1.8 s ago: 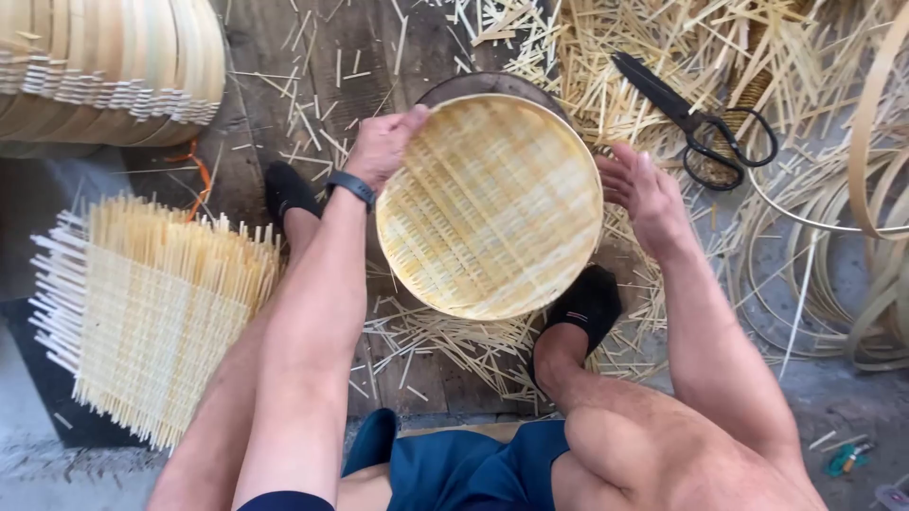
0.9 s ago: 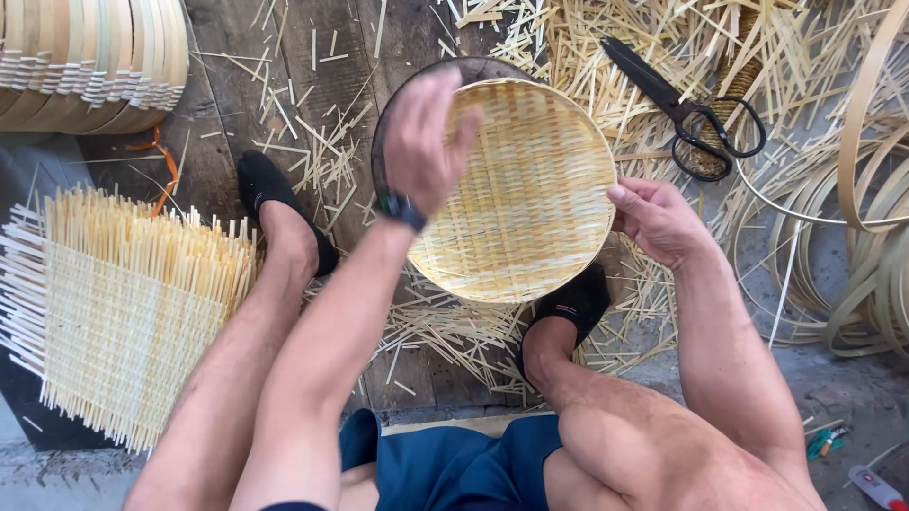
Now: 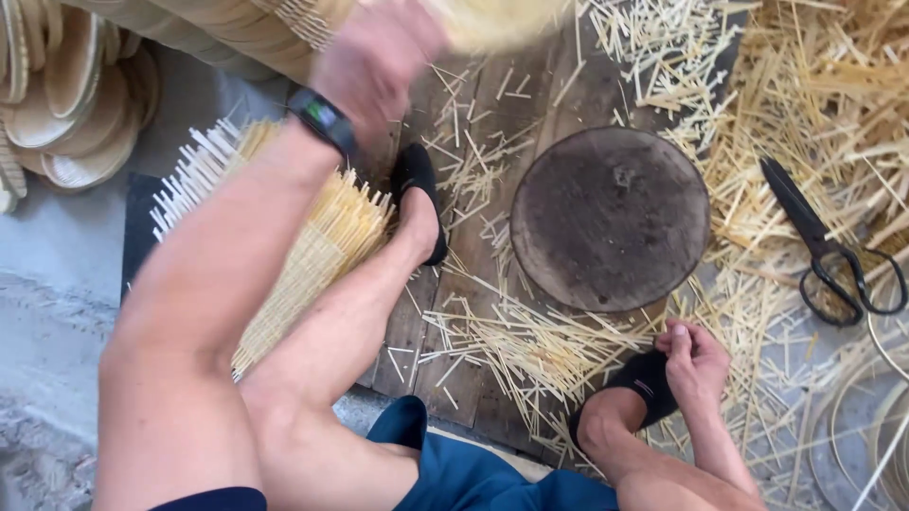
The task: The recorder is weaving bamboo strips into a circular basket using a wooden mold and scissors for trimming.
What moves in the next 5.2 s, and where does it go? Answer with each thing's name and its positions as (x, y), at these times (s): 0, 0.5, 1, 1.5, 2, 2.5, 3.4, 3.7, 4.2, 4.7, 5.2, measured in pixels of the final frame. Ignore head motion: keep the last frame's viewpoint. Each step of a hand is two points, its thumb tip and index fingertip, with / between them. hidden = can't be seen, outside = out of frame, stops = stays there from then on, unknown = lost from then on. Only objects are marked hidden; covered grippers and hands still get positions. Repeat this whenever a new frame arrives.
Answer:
woven bamboo mat: hidden hidden hidden (266, 253) (271, 246) (349, 140) (621, 240) (633, 231) stops
bamboo hoop: outside outside outside outside outside outside outside outside outside (783, 198) (687, 177)
right hand: (679, 326)/(669, 321) (667, 324)/(662, 321) (662, 324)/(664, 318) (642, 307)/(625, 323) (623, 326)/(610, 327) (668, 313)/(652, 313) (715, 290)/(709, 272) outside outside outside outside

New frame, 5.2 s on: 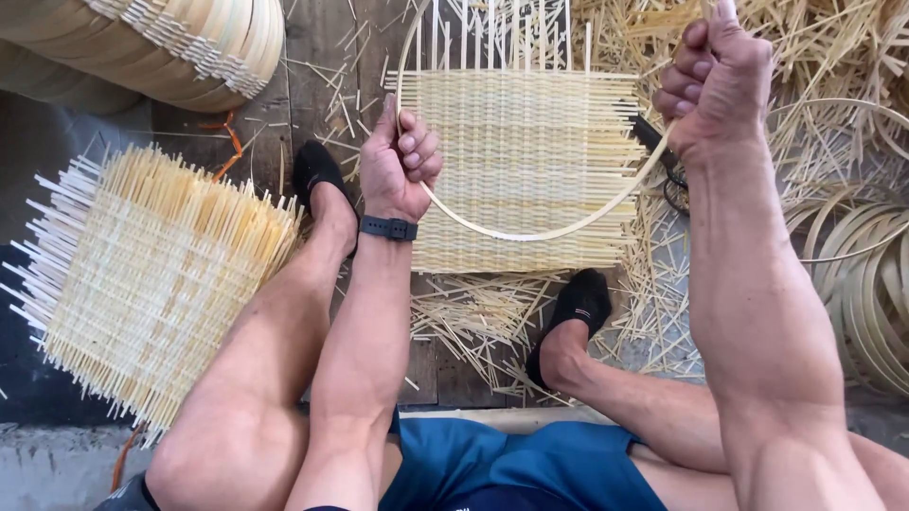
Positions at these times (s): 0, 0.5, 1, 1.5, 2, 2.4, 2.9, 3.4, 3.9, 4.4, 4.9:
bamboo hoop: (547, 92) (496, 80) (597, 216) (578, 162) (542, 166) (546, 230) (498, 157) (505, 168) (509, 175) (505, 173) (512, 154)
left hand: (383, 99)/(403, 122) (338, 78)/(366, 93) (509, 118)/(511, 166) (470, 119)/(467, 156) (411, 104)/(439, 129) (451, 153)/(453, 183) (390, 169)/(385, 155) (407, 188)/(401, 172) (409, 188)/(405, 181) (414, 196)/(407, 188) (450, 133)/(437, 116)
right hand: outside/(704, 39) (560, 123)/(576, 94) (522, 145)/(603, 79) (601, 114)/(646, 84) (673, 81)/(638, 118) (597, 114)/(619, 146) (588, 165)/(588, 149) (585, 169)/(588, 164) (584, 171)/(591, 169) (583, 178)/(590, 175) (475, 255)/(495, 187)

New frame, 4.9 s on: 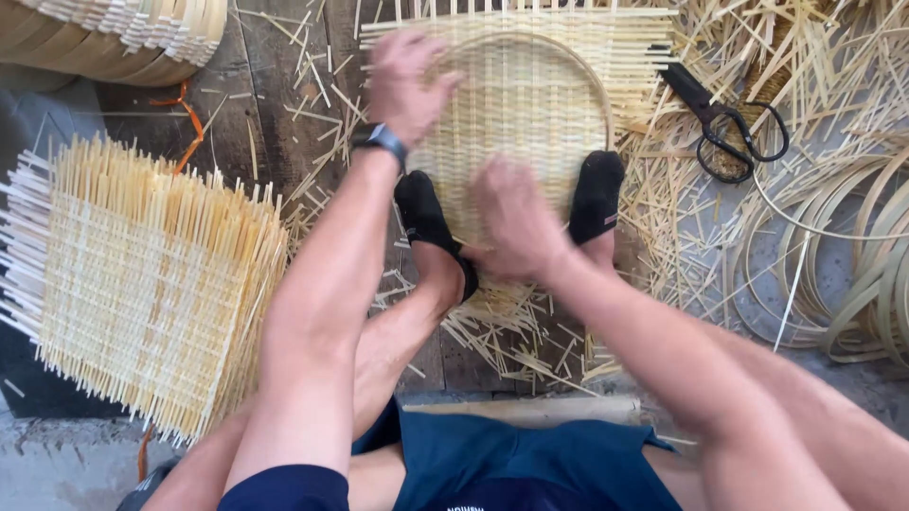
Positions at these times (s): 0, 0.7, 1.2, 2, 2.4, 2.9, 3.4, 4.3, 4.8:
woven bamboo mat: (514, 125) (519, 113) (505, 116) (518, 144) (518, 144) (526, 118) (507, 188) (492, 200) (496, 192)
bamboo hoop: (514, 135) (516, 120) (509, 100) (518, 144) (518, 144) (545, 151) hidden hidden hidden
round dark wooden mold: hidden hidden hidden hidden hidden hidden (506, 182) (492, 197) (496, 191)
large black scissors: (716, 119) (716, 119) (716, 119) (716, 119) (716, 119) (716, 119) (699, 130) (672, 162) (651, 221)
left hand: (447, 83)/(430, 61) (494, 35)/(498, 24) (493, 41)/(473, 69) (332, 71)/(343, 89) (373, 113)/(377, 129) (321, 124)/(369, 106) (449, 150)/(387, 144) (533, 227)/(480, 131) (543, 218)/(482, 128)
right hand: (476, 237)/(500, 157) (474, 216)/(468, 161) (516, 41)/(515, 56) outside/(760, 37) (638, 172)/(636, 173) (693, 124)/(666, 147) (690, 163)/(706, 151) (626, 207)/(631, 208) (627, 233)/(642, 247)

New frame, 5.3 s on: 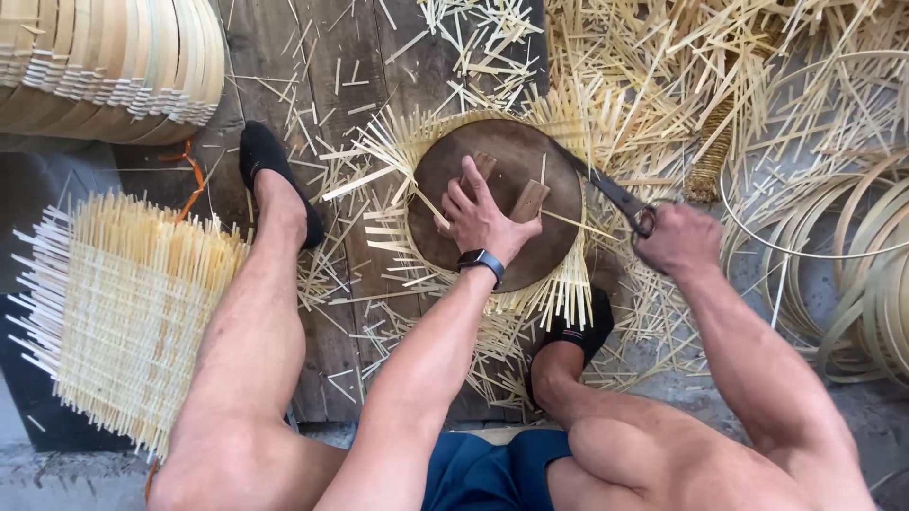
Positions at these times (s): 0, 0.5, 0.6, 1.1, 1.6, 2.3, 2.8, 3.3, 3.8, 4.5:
woven bamboo mat: (494, 207) (494, 217) (497, 214) (494, 217) (491, 216) (489, 226) (484, 225) (477, 227) (475, 213) (474, 211)
round dark wooden mold: (494, 204) (496, 215) (498, 211) (499, 213) (494, 213) (492, 225) (487, 225) (482, 226) (480, 213) (478, 213)
large black scissors: (625, 203) (621, 178) (600, 165) (592, 152) (582, 151) (606, 173) (599, 186) (528, 145) (608, 151) (583, 158)
left hand: (536, 222)/(464, 158) (528, 247)/(484, 156) (527, 247)/(485, 156) (510, 262)/(506, 162) (530, 245)/(469, 167) (499, 290)/(512, 191) (494, 290)/(509, 191) (506, 240)/(456, 173) (520, 227)/(441, 173) (523, 240)/(482, 172)
right hand: (639, 225)/(654, 235) (628, 199)/(660, 195) (607, 188)/(645, 169) (609, 178)/(640, 159) (602, 176)/(634, 151) (635, 185)/(652, 191) (600, 214)/(612, 219) (550, 157)/(579, 175) (615, 182)/(652, 187) (592, 185)/(634, 167)

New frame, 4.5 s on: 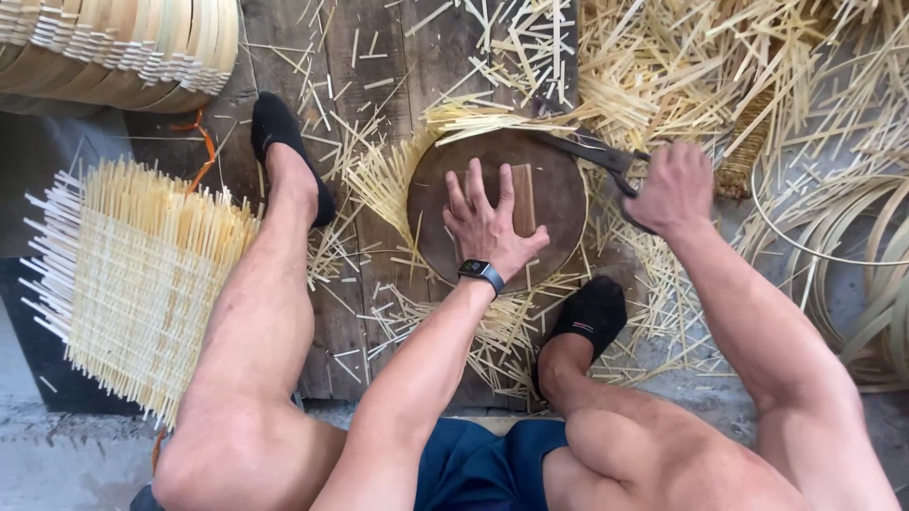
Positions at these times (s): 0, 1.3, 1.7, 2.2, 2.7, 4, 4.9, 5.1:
woven bamboo mat: (493, 206) (487, 202) (485, 206) (485, 212) (484, 225) (492, 236) stops
round dark wooden mold: (497, 207) (487, 204) (485, 207) (485, 213) (484, 225) (492, 236) stops
large black scissors: (614, 160) (636, 167) (621, 160) (611, 156) (567, 156) (654, 140) (839, 43) (735, 147)
left hand: (541, 238)/(504, 165) (477, 261)/(525, 218) (472, 271)/(516, 248) (464, 287)/(497, 273) (530, 243)/(469, 184) (520, 283)/(509, 195) (517, 289)/(503, 197) (522, 292)/(507, 198)
right hand: (618, 185)/(663, 169) (653, 180)/(671, 178) (647, 174)/(665, 184) (637, 182)/(656, 159) (619, 135)/(621, 120) (682, 161)/(705, 175) (759, 118)/(793, 122) (735, 163)/(765, 175)

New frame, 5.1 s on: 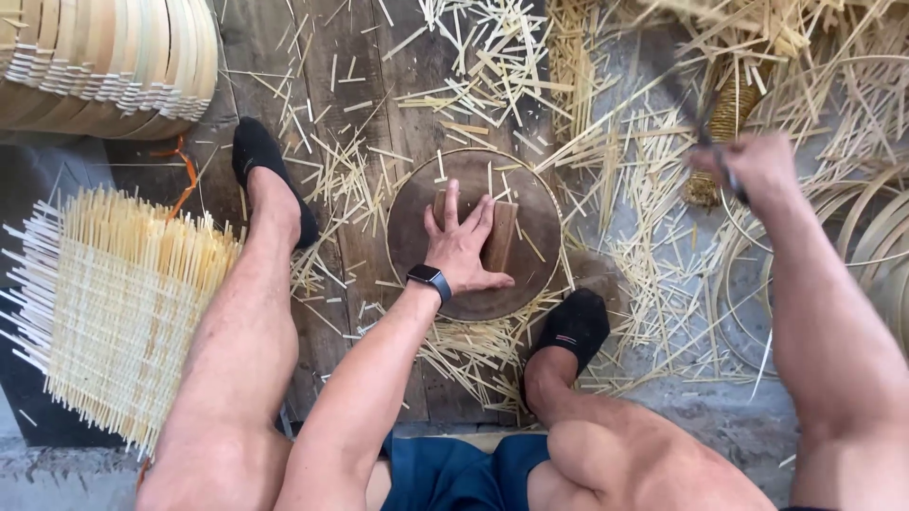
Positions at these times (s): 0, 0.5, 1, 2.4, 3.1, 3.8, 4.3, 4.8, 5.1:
woven bamboo mat: (474, 234) (474, 234) (497, 235) (484, 232) (490, 211) (541, 175) (572, 165) (369, 133) (424, 189)
bamboo hoop: hidden hidden (493, 238) (485, 228) (492, 208) (539, 165) (559, 150) (368, 131) (423, 186)
round dark wooden mold: (474, 234) (474, 234) (497, 235) (484, 232) (490, 211) (546, 204) (564, 213) (546, 241) (545, 221)
large black scissors: (703, 135) (679, 132) (655, 170) stops
left hand: (508, 287)/(487, 197) (508, 249)/(484, 181) (518, 147)/(503, 150) (402, 275)/(412, 271) (480, 292)/(478, 290) (511, 254)/(468, 168) (516, 187)/(500, 128) (248, 85)/(260, 89) (312, 110)/(328, 118)
right hand: (704, 150)/(734, 161) (672, 150)/(697, 165) (564, 225)/(573, 219) (569, 234)/(564, 239) (556, 263)/(554, 260) (544, 195)/(532, 179) (571, 218)/(556, 215) (566, 247)/(551, 221) (605, 248)/(577, 245)

